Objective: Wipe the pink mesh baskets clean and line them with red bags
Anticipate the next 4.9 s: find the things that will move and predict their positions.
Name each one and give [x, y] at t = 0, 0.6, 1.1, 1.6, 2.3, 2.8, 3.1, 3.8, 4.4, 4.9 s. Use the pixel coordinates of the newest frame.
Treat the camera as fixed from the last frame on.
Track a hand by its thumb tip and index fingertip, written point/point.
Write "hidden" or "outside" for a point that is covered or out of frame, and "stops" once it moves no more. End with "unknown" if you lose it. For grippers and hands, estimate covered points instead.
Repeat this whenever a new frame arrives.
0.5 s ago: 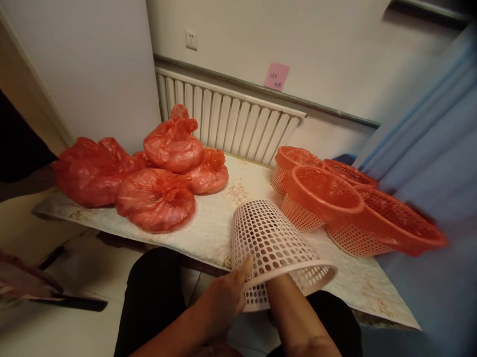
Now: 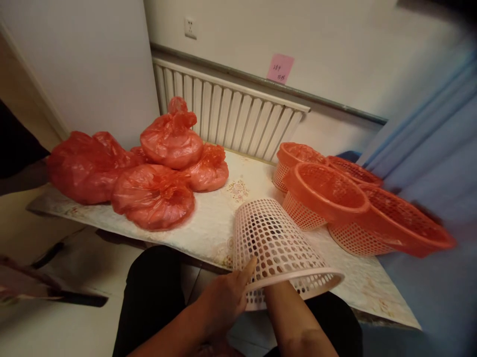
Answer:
pale pink mesh basket: [279, 252] [278, 240] [283, 249] [273, 240] [264, 243] [253, 234] [255, 234] [254, 236] [250, 236] [250, 236]
gray speckled cloth: hidden [256, 263] [275, 231] [318, 211] [303, 218] [283, 225] [304, 237] [311, 239] [285, 234] [282, 263]
left hand: [241, 297]/[256, 259] [236, 258]/[244, 227] [247, 243]/[252, 235] [239, 238]/[247, 222] [231, 237]/[233, 223] [231, 240]/[243, 228] [226, 245]/[238, 233] [216, 240]/[222, 224] [225, 246]/[246, 227] [214, 251]/[232, 233]

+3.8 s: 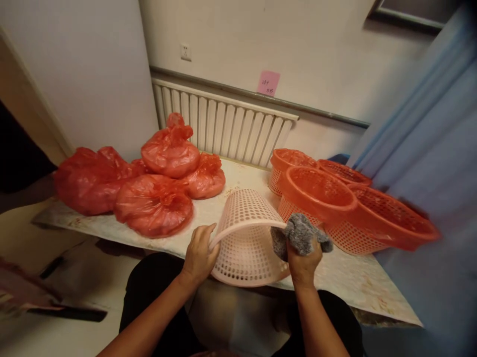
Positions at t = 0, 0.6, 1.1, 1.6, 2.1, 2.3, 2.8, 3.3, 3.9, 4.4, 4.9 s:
gray speckled cloth: [301, 236] [276, 232] [279, 264] [283, 227] [278, 234] [294, 242] [286, 255] [275, 230] [281, 262] [302, 228] [284, 232]
left hand: [214, 242]/[218, 226] [222, 247]/[240, 227] [211, 252]/[227, 233] [217, 244]/[231, 224] [223, 249]/[239, 230] [223, 251]/[235, 232] [205, 252]/[215, 230] [223, 251]/[236, 229] [214, 254]/[227, 232] [215, 243]/[220, 224] [224, 244]/[235, 226]
right hand: [289, 237]/[296, 229] [271, 238]/[270, 228] [282, 259]/[289, 253] [275, 233]/[275, 223] [273, 239]/[272, 229] [282, 244]/[289, 236] [284, 251]/[292, 246] [272, 234]/[270, 224] [282, 254]/[288, 248] [289, 231]/[295, 223] [279, 236]/[278, 227]

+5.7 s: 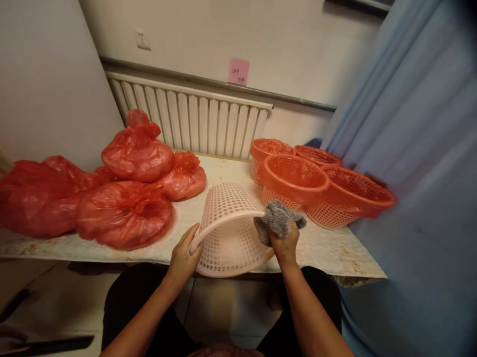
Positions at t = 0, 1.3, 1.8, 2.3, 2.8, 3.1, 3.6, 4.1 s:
pale pink mesh basket: [233, 230] [225, 230] [223, 219] [223, 220] [201, 227] [205, 219] [242, 230] [245, 224]
gray speckled cloth: [278, 220] [271, 233] [267, 242] [271, 238] [244, 249] [232, 260] [272, 240] [239, 231]
left hand: [200, 242]/[199, 223] [192, 240]/[189, 228] [195, 236]/[191, 225] [201, 247]/[189, 230] [222, 216]/[230, 210] [231, 216]/[230, 213] [229, 217]/[233, 218] [225, 232]/[228, 235]
right hand: [268, 223]/[272, 214] [270, 229]/[275, 223] [272, 234]/[277, 226] [275, 227]/[283, 218] [239, 247]/[247, 236] [232, 267]/[229, 249] [265, 243]/[278, 225] [223, 250]/[225, 222]

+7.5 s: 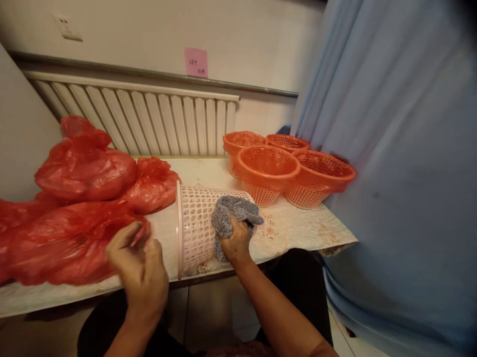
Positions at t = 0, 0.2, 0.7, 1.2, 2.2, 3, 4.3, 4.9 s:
pale pink mesh basket: [212, 226] [211, 225] [212, 223] [214, 217] [214, 220] [212, 221] [214, 217] [211, 216]
gray speckled cloth: [234, 220] [234, 219] [233, 220] [199, 229] [224, 223] [249, 209] [191, 226] [252, 210]
right hand: [224, 228]/[226, 214] [224, 227]/[226, 213] [224, 228]/[225, 215] [185, 247]/[183, 230] [215, 238]/[215, 225] [250, 211]/[247, 200] [188, 240]/[184, 226] [253, 213]/[252, 204]

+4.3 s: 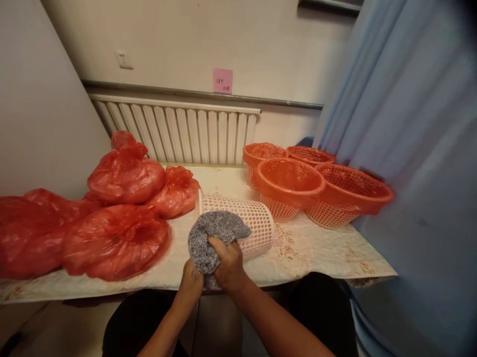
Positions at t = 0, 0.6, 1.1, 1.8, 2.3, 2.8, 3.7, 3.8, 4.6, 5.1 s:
gray speckled cloth: [213, 238] [272, 225] [273, 226] [273, 227] [272, 228] [271, 228] [251, 227] [234, 229] [264, 228] [217, 240]
left hand: [207, 255]/[212, 255] [203, 244]/[213, 251] [204, 235]/[217, 240] [205, 233]/[219, 233] [206, 232]/[216, 232] [206, 233]/[216, 232] [207, 235]/[217, 234] [208, 236]/[216, 235] [206, 236]/[217, 236] [209, 244]/[214, 243]
right hand: [209, 251]/[206, 237] [273, 229]/[272, 219] [271, 230]/[270, 221] [272, 232]/[271, 222] [271, 233]/[271, 222] [271, 234]/[270, 222] [243, 235]/[242, 224] [224, 244]/[222, 230] [261, 235]/[258, 225] [207, 260]/[205, 242]

